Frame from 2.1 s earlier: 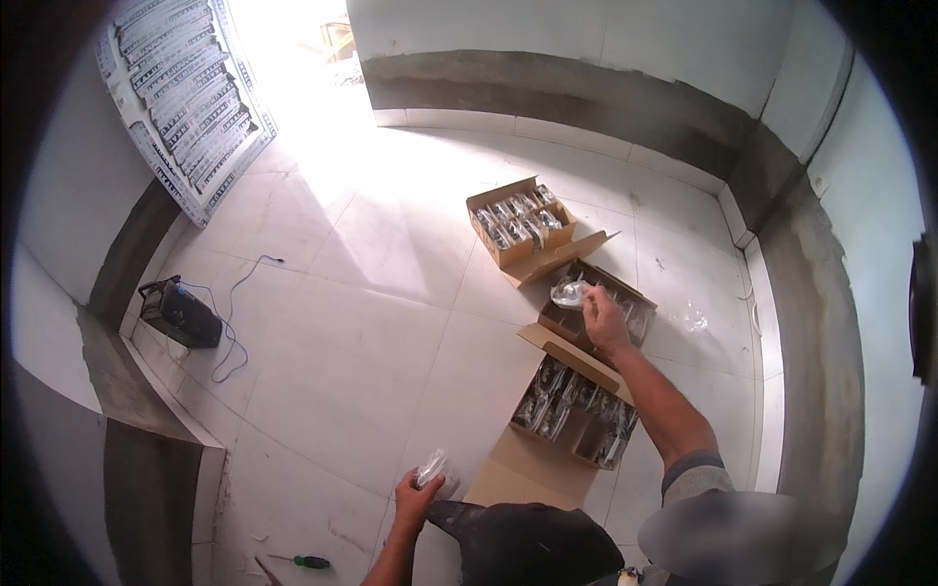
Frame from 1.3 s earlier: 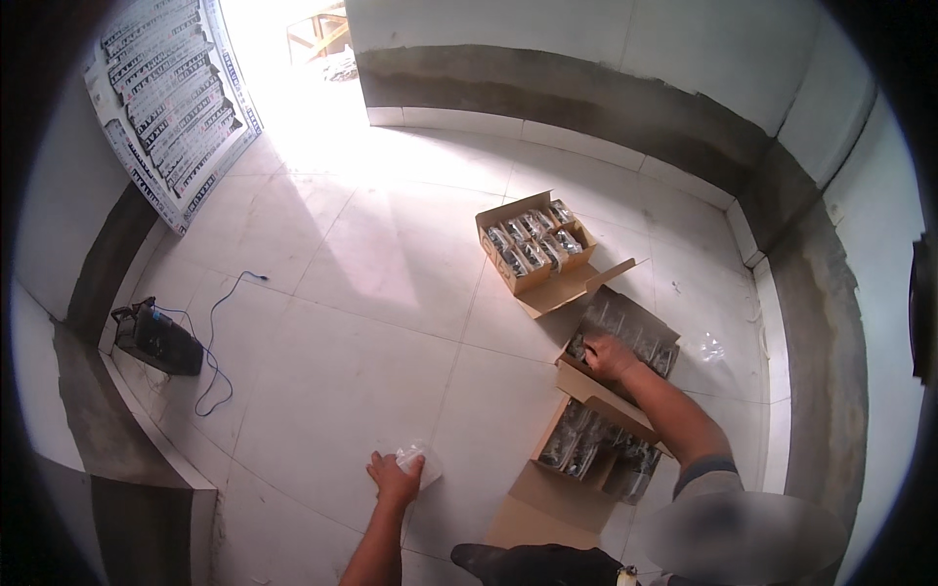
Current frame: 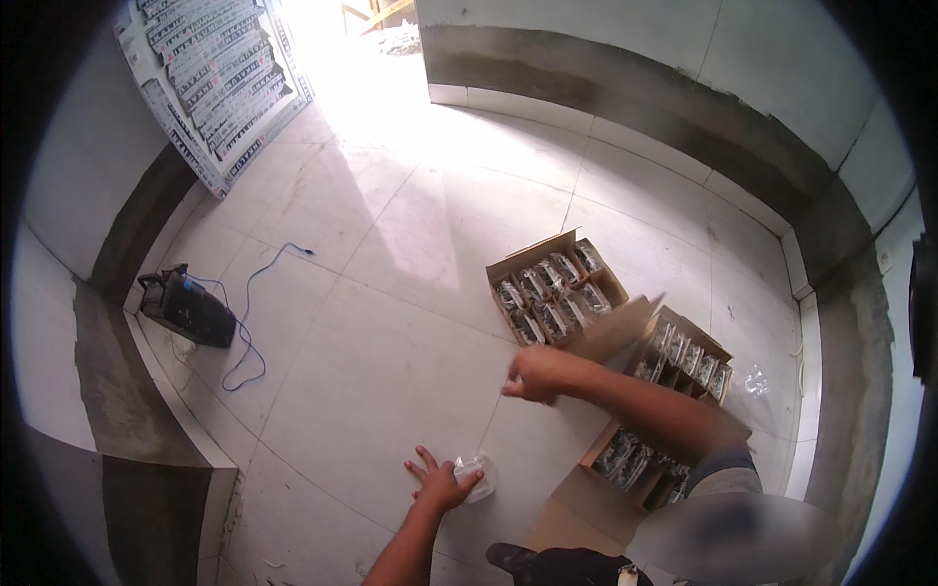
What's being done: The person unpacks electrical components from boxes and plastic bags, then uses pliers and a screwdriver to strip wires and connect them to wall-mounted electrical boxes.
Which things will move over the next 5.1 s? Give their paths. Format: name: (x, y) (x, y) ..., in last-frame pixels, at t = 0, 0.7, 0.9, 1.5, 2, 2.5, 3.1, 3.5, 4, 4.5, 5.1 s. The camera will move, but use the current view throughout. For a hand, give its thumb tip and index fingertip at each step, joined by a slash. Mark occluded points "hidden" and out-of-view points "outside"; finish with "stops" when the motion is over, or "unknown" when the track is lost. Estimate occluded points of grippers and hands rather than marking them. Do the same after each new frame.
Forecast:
white switch plate in clear plastic bag: (475, 476) (475, 476) (479, 470) (303, 540) (289, 539) (274, 558) stops
electrical socket with metal frame: hidden (590, 293) (612, 264) (435, 513) (262, 567) (187, 558) outside hidden outside outside outside
rusty brown knife: outside outside outside outside outside outside outside outside outside outside (302, 574)
left hand: (482, 476)/(452, 467) (486, 472)/(458, 465) (493, 466)/(462, 455) (320, 541)/(309, 542) (288, 532)/(284, 532) (184, 528)/(208, 507) outside unknown
right hand: (509, 385)/(515, 371) (604, 287)/(604, 291) (624, 250)/(626, 259) (428, 497)/(430, 489) (243, 553)/(252, 547) (169, 552)/(173, 541) outside unknown

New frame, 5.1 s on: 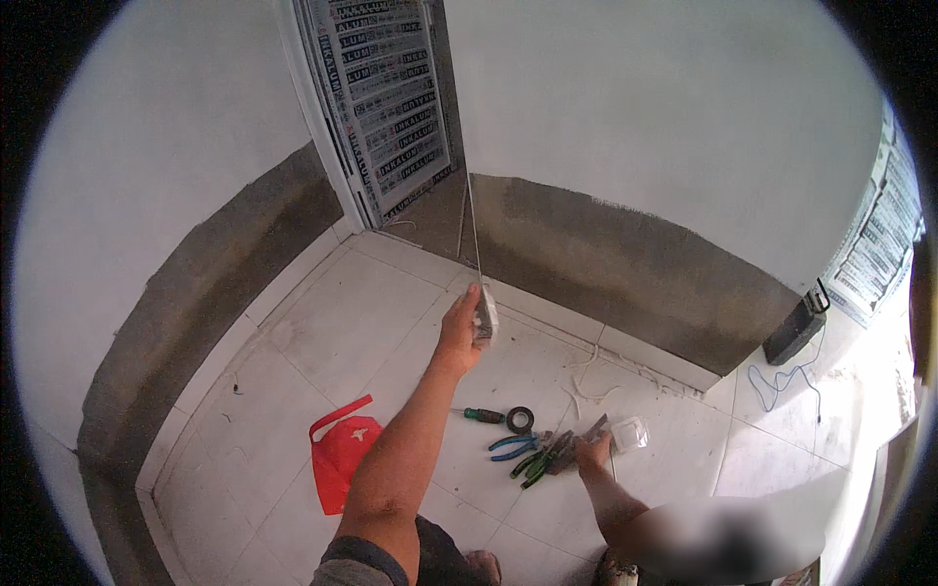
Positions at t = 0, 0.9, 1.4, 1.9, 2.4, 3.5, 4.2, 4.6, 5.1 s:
electrical socket with metal frame: (485, 315) (545, 317) (554, 343) (537, 330) (566, 334) (570, 335) (583, 358) (592, 348) (602, 354)
rusty brown knife: (582, 442) (583, 377) (592, 402) (589, 406) (605, 373) (604, 375) (610, 386) (627, 370) (634, 371)
left hand: (471, 287)/(488, 292) (562, 308)/(555, 296) (563, 325)/(557, 319) (542, 296)/(539, 305) (582, 351)/(573, 324) (572, 318)/(570, 319) (573, 333)/(582, 323) (596, 349)/(577, 343) (593, 337)/(582, 340)
right hand: (579, 437)/(597, 429) (567, 345)/(571, 352) (568, 375)/(570, 387) (570, 377)/(569, 390) (590, 343)/(591, 353) (585, 338)/(589, 346) (614, 337)/(612, 349) (622, 336)/(624, 346) (632, 336)/(632, 345)

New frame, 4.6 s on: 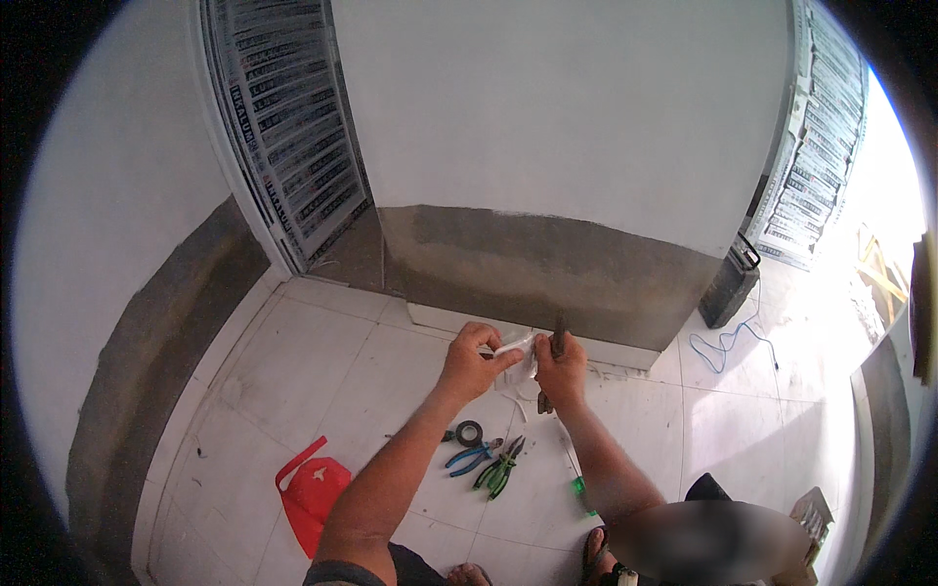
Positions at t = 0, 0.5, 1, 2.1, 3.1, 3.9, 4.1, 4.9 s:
electrical socket with metal frame: (513, 353) (525, 356) (514, 372) (511, 347) (521, 350) (519, 341) (519, 349) (531, 343)
rusty brown knife: (551, 366) (558, 365) (554, 349) (529, 391) (539, 387) (536, 381) (530, 393) (540, 387)
left hand: (516, 353)/(497, 352) (510, 343)/(500, 347) (515, 342)/(523, 352) (500, 342)/(494, 346) (501, 355)/(505, 344) (495, 328)/(492, 330) (501, 330)/(497, 333) (513, 353)/(499, 348)
right hand: (540, 336)/(545, 344) (551, 333)/(553, 341) (540, 336)/(550, 343) (500, 366)/(521, 336) (506, 370)/(527, 332) (512, 358)/(522, 326) (520, 344)/(525, 330) (547, 329)/(536, 338)

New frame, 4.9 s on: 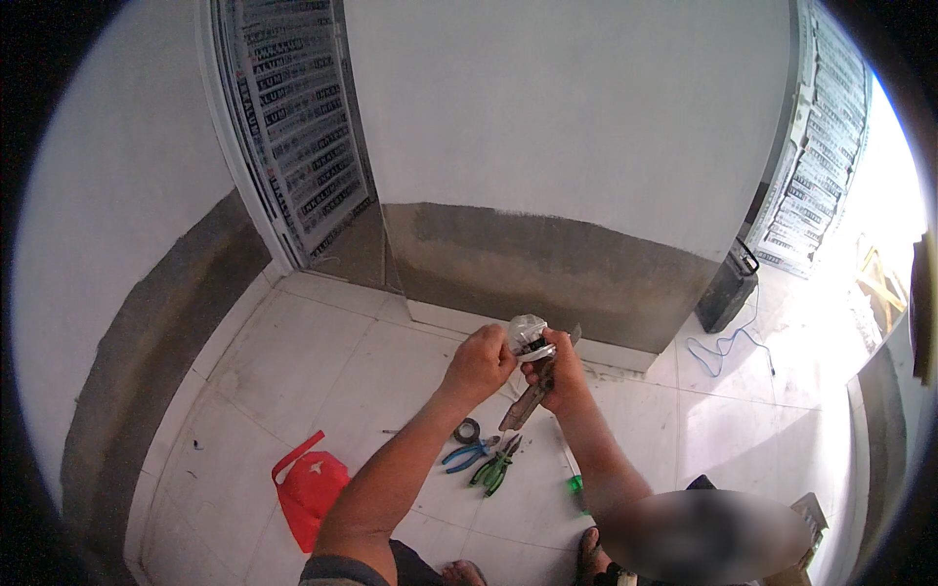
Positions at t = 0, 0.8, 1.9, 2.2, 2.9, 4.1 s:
electrical socket with metal frame: (531, 340) (552, 341) (523, 354) stops
left hand: (513, 349)/(498, 344) (521, 358)/(515, 349) (531, 345)/(526, 329) (525, 333)/(526, 329) (517, 330)/(518, 328) (519, 332)/(514, 335)
right hand: (546, 327)/(535, 336) (541, 336)/(556, 327) (546, 331)/(524, 350) (536, 341)/(519, 349) (527, 344)/(511, 356) (534, 346)/(515, 353)

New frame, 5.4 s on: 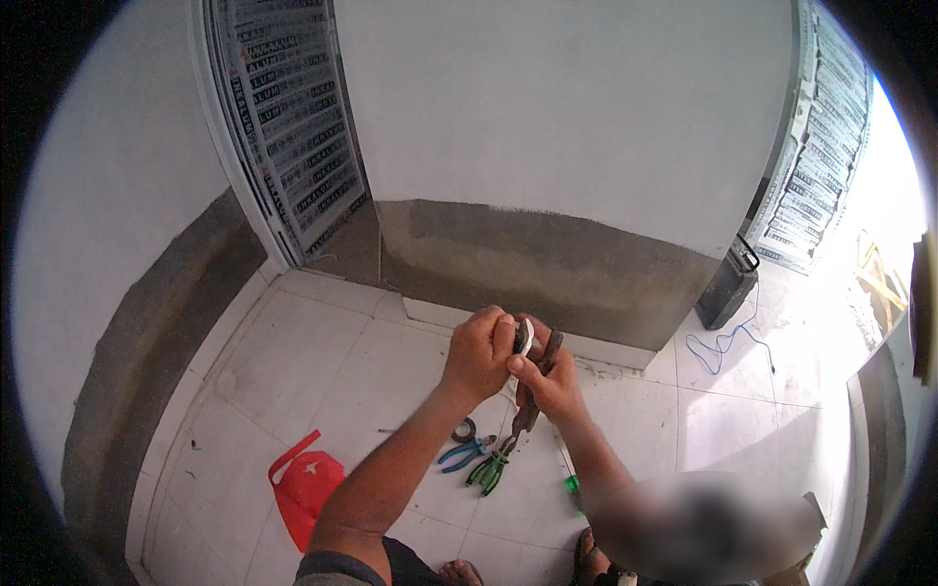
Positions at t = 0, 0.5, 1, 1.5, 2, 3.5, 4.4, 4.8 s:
white switch plate in clear plastic bag: hidden hidden hidden hidden hidden (576, 428) (534, 406) (501, 365)
electrical socket with metal frame: (520, 338) (515, 348) (509, 348) (467, 348) (468, 371) stops
white square socket cover: hidden hidden hidden (535, 335) (526, 381) (506, 374) stops
rusty brown knife: (536, 384) (535, 387) (532, 387) (551, 384) (554, 403) (590, 470) (549, 444) (545, 436)
left hand: (509, 317)/(503, 331) (513, 318)/(503, 335) (497, 322)/(494, 338) (463, 334)/(472, 336) (464, 363)/(464, 372) (471, 409)/(464, 407) (531, 383)/(531, 383) (486, 336)/(503, 347)
right hand: (510, 358)/(515, 322) (499, 377)/(522, 312) (496, 374)/(512, 323) (526, 353)/(537, 316) (517, 403)/(534, 370) (571, 435)/(587, 428) (536, 413)/(553, 401) (540, 397)/(535, 402)

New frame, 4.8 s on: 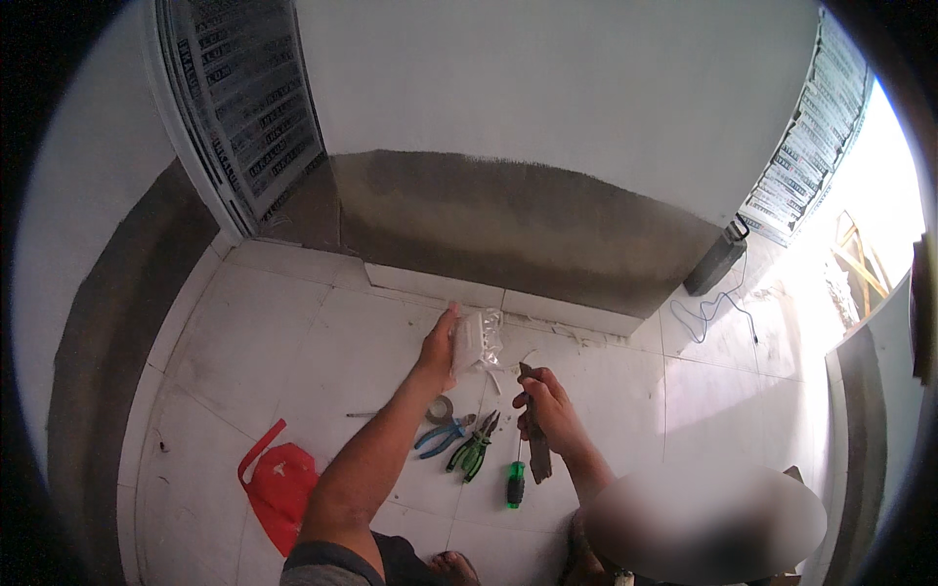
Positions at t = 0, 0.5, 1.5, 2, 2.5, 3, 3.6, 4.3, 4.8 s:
white switch plate in clear plastic bag: (476, 340) (474, 333) (487, 321) (481, 350) (488, 292) (520, 317) (552, 338) (522, 311) (543, 341)
rusty brown knife: (533, 422) (554, 336) (554, 316) (535, 337) (617, 347) (617, 347) (590, 313) (656, 368) (629, 365)
left hand: (458, 309)/(478, 319) (466, 294)/(469, 297) (467, 263)/(465, 262) (443, 267)/(443, 270) (444, 220)/(455, 237) (496, 252)/(499, 270) (555, 288)/(543, 283) (511, 257)/(495, 262) (549, 287)/(522, 284)
right hand: (526, 379)/(520, 384) (537, 328)/(529, 331) (556, 327)/(550, 321) (560, 373)/(559, 369) (563, 327)/(564, 312) (568, 322)/(576, 333) (587, 325)/(600, 327) (597, 367)/(616, 370) (571, 325)/(584, 337)

